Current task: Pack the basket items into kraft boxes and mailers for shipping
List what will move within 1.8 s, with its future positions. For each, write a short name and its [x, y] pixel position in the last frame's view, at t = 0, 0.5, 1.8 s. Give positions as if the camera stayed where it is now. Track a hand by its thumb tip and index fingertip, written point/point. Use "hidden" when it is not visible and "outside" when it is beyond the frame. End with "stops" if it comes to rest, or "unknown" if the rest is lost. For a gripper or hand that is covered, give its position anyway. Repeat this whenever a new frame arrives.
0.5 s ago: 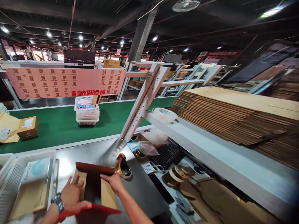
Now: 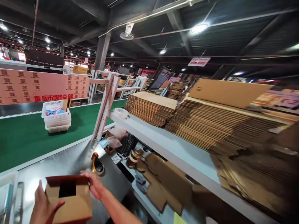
kraft shipping box: [69, 199] [66, 200] [76, 191]
yellow tape dispenser: [97, 164] [97, 164] [95, 154]
left hand: [60, 195]/[40, 181] [56, 191]/[51, 185] [61, 181]/[58, 179]
right hand: [86, 175]/[82, 177] [77, 193]/[83, 171] [97, 154]/[95, 149]

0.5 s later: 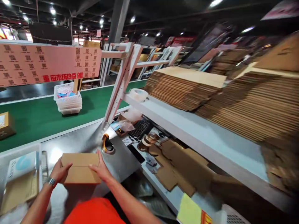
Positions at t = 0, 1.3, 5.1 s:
kraft shipping box: [81, 169] [89, 163] [81, 188]
yellow tape dispenser: [108, 144] [107, 135] [83, 166]
left hand: [72, 162]/[68, 157] [76, 155]/[74, 153] outside
right hand: [90, 166]/[96, 149] [108, 136]/[107, 130] [84, 153]/[85, 153]

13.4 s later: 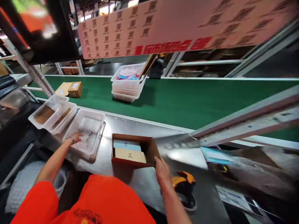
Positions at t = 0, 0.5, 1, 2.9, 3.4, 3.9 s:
kraft shipping box: hidden [135, 153] [131, 150] hidden [123, 154] [125, 157]
small white packet: [84, 141] [85, 141] [85, 129] hidden hidden hidden
left hand: [80, 140]/[82, 136] [80, 146]/[84, 139] [85, 134]/[86, 129] [140, 149]/[138, 147] [137, 169]/[144, 168] [115, 158]/[113, 141]

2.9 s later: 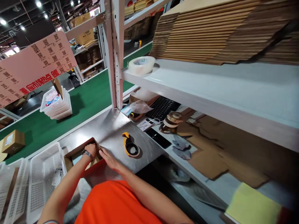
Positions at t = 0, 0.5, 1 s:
left hand: [95, 148]/[95, 147] [102, 166]/[105, 160] [83, 177]/[76, 162]

